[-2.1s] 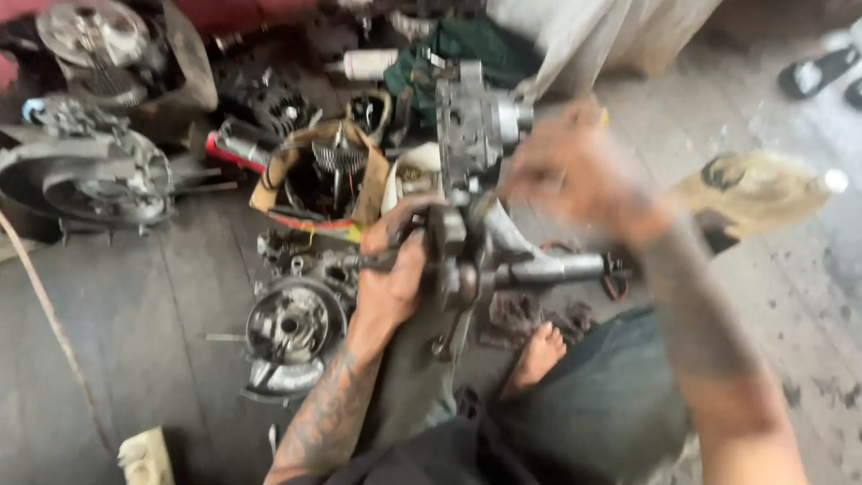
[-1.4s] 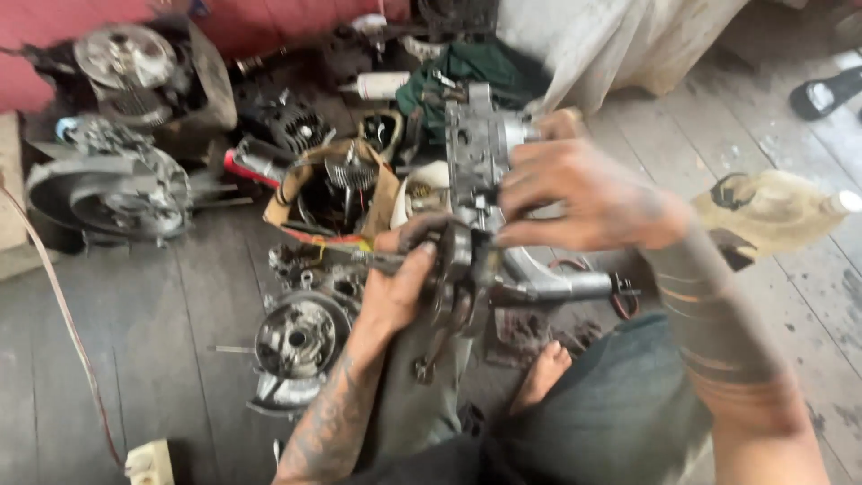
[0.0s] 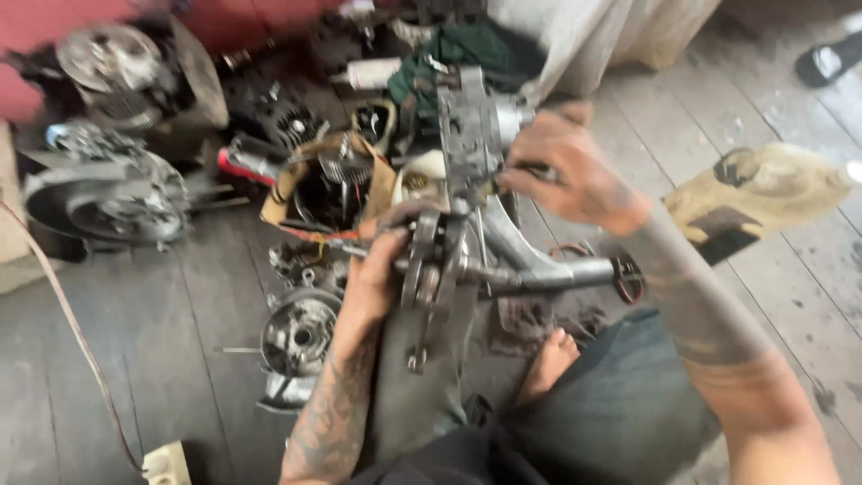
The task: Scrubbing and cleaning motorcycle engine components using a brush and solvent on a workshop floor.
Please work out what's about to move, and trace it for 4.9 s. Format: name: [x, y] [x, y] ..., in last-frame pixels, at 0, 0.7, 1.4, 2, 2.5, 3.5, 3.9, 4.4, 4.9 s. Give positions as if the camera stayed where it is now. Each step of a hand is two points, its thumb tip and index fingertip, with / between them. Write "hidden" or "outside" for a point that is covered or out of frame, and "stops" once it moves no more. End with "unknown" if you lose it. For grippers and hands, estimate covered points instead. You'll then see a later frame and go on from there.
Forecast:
steel crankshaft with connecting rod: [434, 259] [425, 261] [419, 253] [418, 255] [411, 257] [415, 261] [419, 263] [418, 260] [425, 258]
yellow-handled cleaning brush: [525, 164] [529, 164] [488, 174] [487, 163] [482, 174] [480, 170] [484, 175] [469, 185] [488, 175]
left hand: [411, 226]/[436, 200] [394, 240]/[433, 212] [386, 225]/[418, 198] [387, 233]/[419, 206] [384, 225]/[413, 203] [384, 233]/[421, 208] [408, 246]/[426, 224] [399, 231]/[439, 215] [395, 231]/[435, 211]
right hand: [489, 193]/[509, 189] [497, 180]/[506, 157] [447, 201]/[469, 193] [454, 196]/[472, 185] [432, 219]/[454, 208] [435, 222]/[454, 214] [442, 232]/[470, 215] [427, 242]/[453, 227] [451, 211]/[479, 210]

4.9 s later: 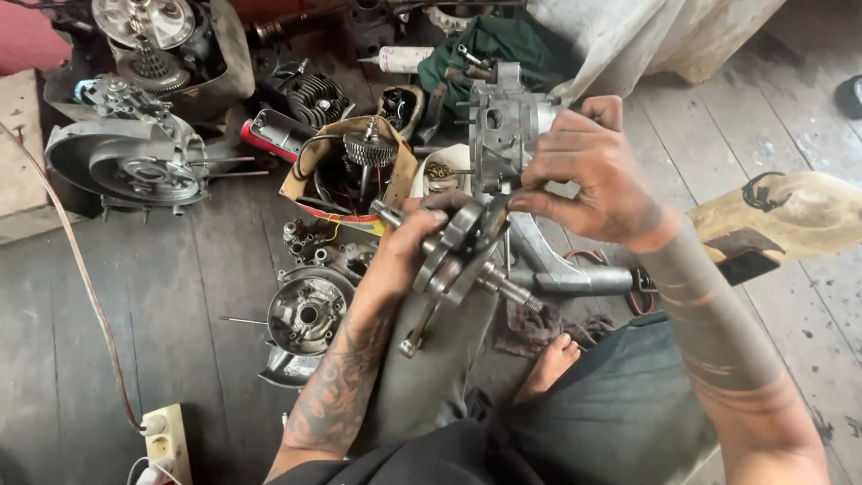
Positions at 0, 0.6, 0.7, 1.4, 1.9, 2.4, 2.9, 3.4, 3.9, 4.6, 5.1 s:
steel crankshaft with connecting rod: [458, 252] [446, 258] [450, 250] [452, 257] [451, 255] [469, 241] [474, 246] [478, 240] [481, 248] [483, 257] [484, 262]
yellow-handled cleaning brush: [536, 175] [522, 186] [536, 166] [535, 173] [546, 171] [545, 197] [547, 193] [560, 191] [567, 206] [590, 193] [577, 189]
left hand: [433, 222]/[472, 206] [426, 223]/[470, 210] [425, 222]/[466, 207] [428, 230]/[467, 215] [425, 225]/[466, 210] [427, 218]/[457, 193] [449, 242]/[473, 189] [446, 237]/[472, 191] [448, 247]/[480, 193] [453, 260]/[481, 202] [452, 267]/[477, 216]
right hand: [495, 208]/[521, 210] [482, 215]/[507, 215] [492, 204]/[507, 215] [499, 213]/[513, 223] [484, 210]/[516, 206] [512, 196]/[534, 209] [495, 202]/[521, 210] [503, 199]/[539, 212] [506, 200]/[543, 213] [540, 219]/[564, 220] [544, 208]/[563, 203]

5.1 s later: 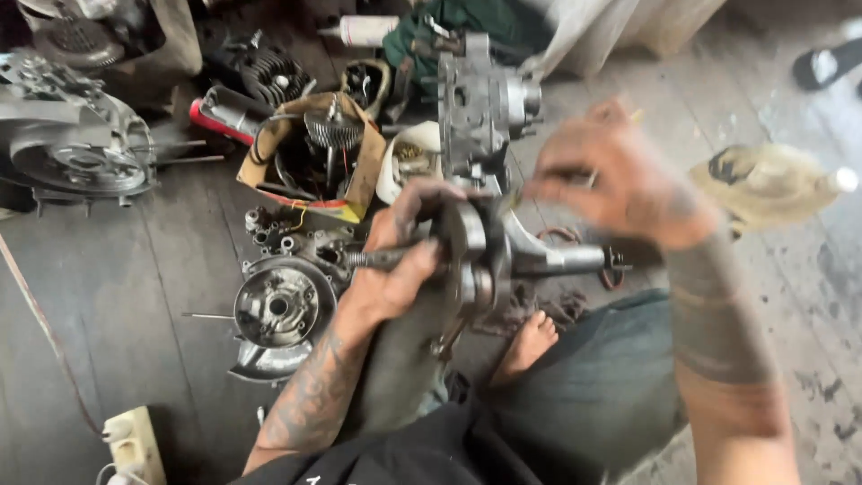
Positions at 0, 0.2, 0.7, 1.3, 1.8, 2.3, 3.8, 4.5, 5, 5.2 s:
steel crankshaft with connecting rod: [471, 256] [458, 251] [456, 254] [455, 254] [446, 207] [435, 191] [414, 204] [430, 222] [443, 226] [445, 228]
yellow-handled cleaning brush: [563, 172] [582, 171] [557, 202] [548, 205] [633, 167] [578, 253] [609, 242] [533, 269] [514, 260] [518, 267]
left hand: [438, 263]/[461, 205] [421, 248]/[450, 194] [421, 252]/[440, 196] [423, 249]/[442, 201] [406, 205]/[418, 152] [406, 193]/[410, 149] [356, 187]/[391, 132] [409, 223]/[421, 158] [427, 226]/[441, 167] [422, 233]/[440, 171]
right hand: [529, 194]/[548, 188] [536, 181]/[562, 190] [517, 197]/[547, 207] [508, 199]/[529, 210] [610, 169]/[615, 185] [568, 267]/[569, 218] [599, 253]/[606, 203] [538, 296]/[519, 244] [524, 278]/[502, 221] [527, 294]/[501, 247]

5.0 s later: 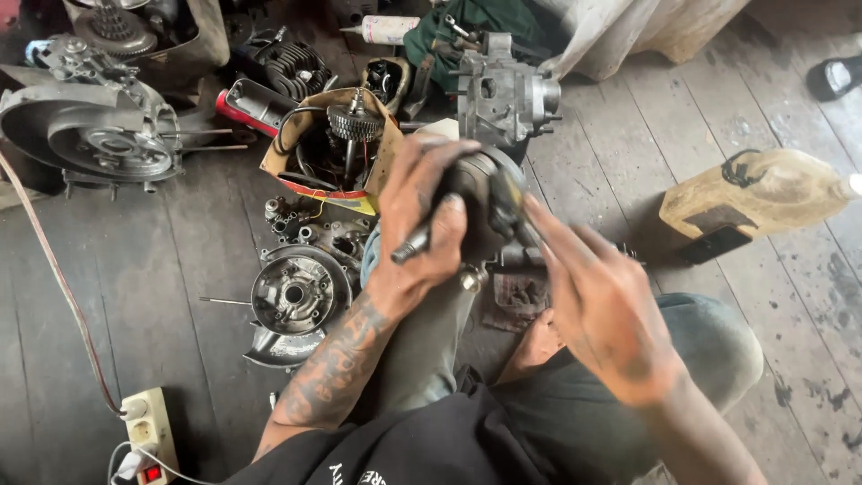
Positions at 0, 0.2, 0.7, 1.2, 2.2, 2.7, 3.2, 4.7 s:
steel crankshaft with connecting rod: [474, 205] [475, 207] [481, 222] [488, 212] [485, 224] [491, 230] [496, 235] [478, 210]
yellow-handled cleaning brush: [539, 242] [541, 251] [566, 232] [615, 242] [603, 188] [590, 192] [581, 214] [591, 220]
left hand: [459, 204]/[474, 147] [453, 211]/[472, 151] [469, 226]/[484, 164] [491, 240]/[473, 161] [469, 262]/[485, 188] [470, 264]/[493, 195] [471, 264]/[501, 202] [455, 233]/[475, 161]
right hand: [547, 261]/[530, 203] [548, 277]/[525, 229] [576, 242]/[531, 231] [619, 260]/[603, 214] [569, 220]/[565, 217] [554, 230]/[548, 227] [551, 247]/[559, 245] [547, 207]/[552, 208]

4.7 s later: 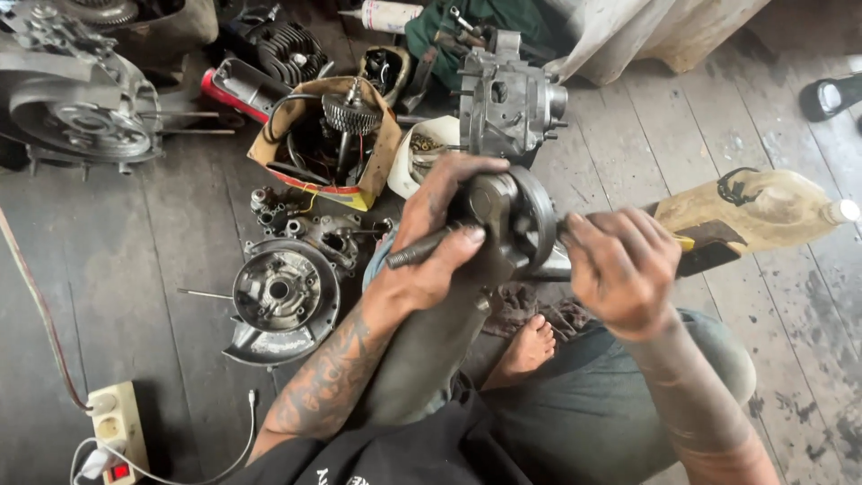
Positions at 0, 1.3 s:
steel crankshaft with connecting rod: [504, 222] [527, 268]
yellow-handled cleaning brush: [613, 240] [661, 198]
left hand: [479, 245]/[505, 169] [503, 283]/[545, 236]
right hand: [567, 222]/[573, 223] [584, 260]/[593, 259]

